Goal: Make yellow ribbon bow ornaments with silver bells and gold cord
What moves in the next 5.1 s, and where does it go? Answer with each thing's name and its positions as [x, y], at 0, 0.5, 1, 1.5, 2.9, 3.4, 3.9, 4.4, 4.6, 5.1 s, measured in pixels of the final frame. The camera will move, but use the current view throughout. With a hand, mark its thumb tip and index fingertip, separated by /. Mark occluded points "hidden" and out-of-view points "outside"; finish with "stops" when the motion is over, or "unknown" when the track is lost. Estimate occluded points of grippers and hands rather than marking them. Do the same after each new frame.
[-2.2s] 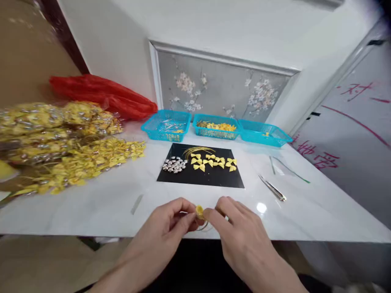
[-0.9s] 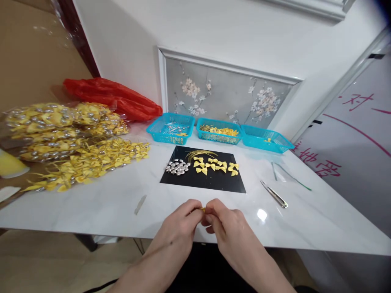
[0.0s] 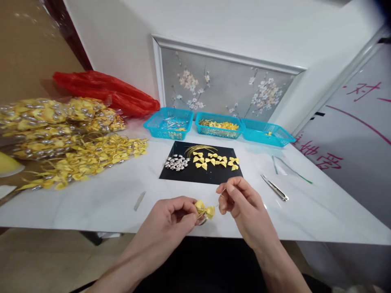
yellow bow ornament with bell and gold cord: [204, 212] [205, 209] [203, 207] [204, 205] [195, 191] [189, 184] [198, 192] [200, 196] [198, 194] [211, 198]
sewing needle with yellow thread: [222, 192] [223, 206] [211, 206] [213, 205] [211, 203] [216, 226] [234, 225] [240, 226] hidden hidden
left hand: [200, 213]/[201, 229] [201, 208]/[200, 220] [204, 208]/[205, 216] [210, 205]/[205, 215] [197, 187]/[184, 187] [191, 181]/[175, 184] [193, 189]/[189, 188] [196, 201]/[196, 194] [190, 196]/[191, 192] [206, 199]/[213, 200]
right hand: [229, 182]/[228, 192] [227, 190]/[225, 189] [210, 209]/[206, 217] [212, 208]/[209, 215] [224, 205]/[205, 205] [232, 232]/[211, 235] [250, 231]/[230, 224] [259, 235]/[238, 217] [251, 204]/[239, 189] [275, 187]/[271, 186]

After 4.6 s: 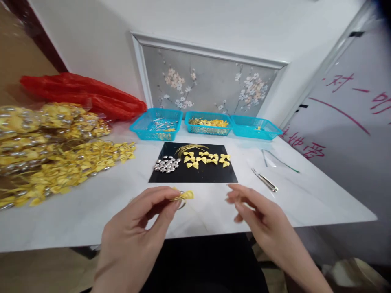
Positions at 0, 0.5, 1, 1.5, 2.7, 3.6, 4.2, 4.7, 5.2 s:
yellow bow ornament with bell and gold cord: [185, 197] [199, 200] [206, 202] [206, 203] [206, 204] [201, 200] stops
metal thread snips: [266, 181] [262, 178] [235, 210] [224, 203] [215, 207] [255, 186] stops
left hand: [177, 201]/[177, 196] [193, 202]/[200, 202] [199, 201]/[206, 202] [199, 206]/[205, 202] [199, 206]/[207, 205] [198, 202]/[197, 186] [200, 205]/[197, 192] [202, 200]/[201, 197] [201, 202]/[203, 201]
right hand: [240, 201]/[228, 187] [265, 181]/[262, 181] [236, 210]/[221, 199] [226, 203]/[221, 193] [218, 204]/[214, 201] [213, 209]/[212, 194] [209, 199]/[206, 212] [213, 216]/[210, 209] [214, 201]/[209, 210]

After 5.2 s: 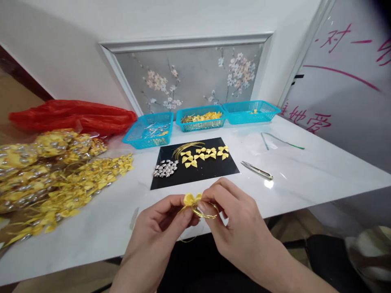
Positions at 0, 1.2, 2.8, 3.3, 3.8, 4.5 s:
yellow bow ornament with bell and gold cord: [194, 203] [191, 211] [100, 235] [108, 197] hidden hidden
left hand: [194, 206]/[197, 204] [173, 225]/[192, 218] [100, 250]/[107, 233] unknown
right hand: [207, 202]/[203, 212] [191, 223]/[198, 238] [106, 229]/[105, 240] [99, 200]/[105, 194] [128, 183]/[120, 179] [190, 243]/[189, 257]

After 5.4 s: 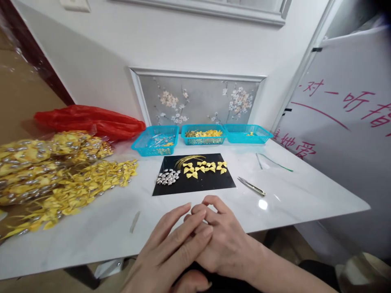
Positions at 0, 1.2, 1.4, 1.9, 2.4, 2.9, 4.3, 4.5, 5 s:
sewing needle with yellow thread: hidden [200, 211] [200, 213] [203, 215] [203, 213] [209, 211] [207, 217] [208, 216] [222, 195]
left hand: [197, 270]/[210, 231] [181, 221]/[196, 225] [184, 225]/[194, 226] [185, 222]/[192, 218] [191, 227]/[189, 224] [171, 214]/[171, 231] [202, 234]/[186, 240] [201, 228]/[187, 232] [198, 224]/[188, 229]
right hand: [192, 230]/[191, 246] [202, 206]/[201, 216] [202, 200]/[201, 211] [205, 203]/[203, 214] [204, 201]/[203, 212] [210, 200]/[208, 212] [209, 207]/[212, 221] [209, 209]/[211, 224] [225, 191]/[224, 203]

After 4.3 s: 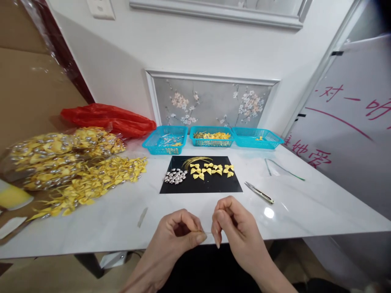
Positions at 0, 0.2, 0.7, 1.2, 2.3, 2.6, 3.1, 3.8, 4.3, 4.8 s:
sewing needle with yellow thread: [214, 218] [216, 217] [230, 197] [232, 195] hidden hidden hidden hidden hidden [219, 217]
yellow ribbon bow: [199, 176] [199, 176] [199, 176] [201, 173] [236, 204] [223, 209] [224, 209] [222, 214] [230, 214] [209, 203]
left hand: [209, 234]/[192, 238] [207, 228]/[193, 230] [204, 223]/[195, 228] [200, 170]/[198, 167] [226, 210]/[221, 186] [219, 216]/[214, 200] [220, 211]/[212, 198] [220, 220]/[218, 212] [222, 214]/[219, 217] [207, 211]/[201, 201]
right hand: [217, 208]/[219, 222] [217, 210]/[218, 225] [234, 193]/[232, 206] [237, 194]/[230, 200] [234, 196]/[236, 215] [225, 203]/[224, 221] [226, 202]/[224, 223] [226, 208]/[228, 228] [233, 209]/[226, 226] [229, 215]/[223, 224]

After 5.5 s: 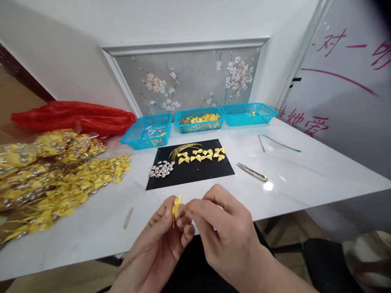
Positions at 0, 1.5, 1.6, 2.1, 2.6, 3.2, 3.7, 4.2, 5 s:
yellow ribbon bow: [177, 209] [191, 229] [192, 229] [193, 233] [194, 232] [193, 236] [193, 236] [194, 236] [186, 218]
left hand: [180, 212]/[175, 204] [184, 227]/[188, 222] [187, 227]/[191, 222] [187, 230]/[193, 226] [188, 228]/[193, 224] [189, 231]/[195, 232] [188, 231]/[195, 234] [190, 231]/[195, 233] [188, 218]/[195, 216]
right hand: [198, 211]/[184, 220] [203, 220]/[186, 228] [203, 221]/[187, 231] [200, 224]/[189, 236] [200, 226]/[187, 240] [199, 225]/[191, 243] [198, 226]/[190, 244] [197, 227]/[191, 241] [192, 222]/[180, 229]

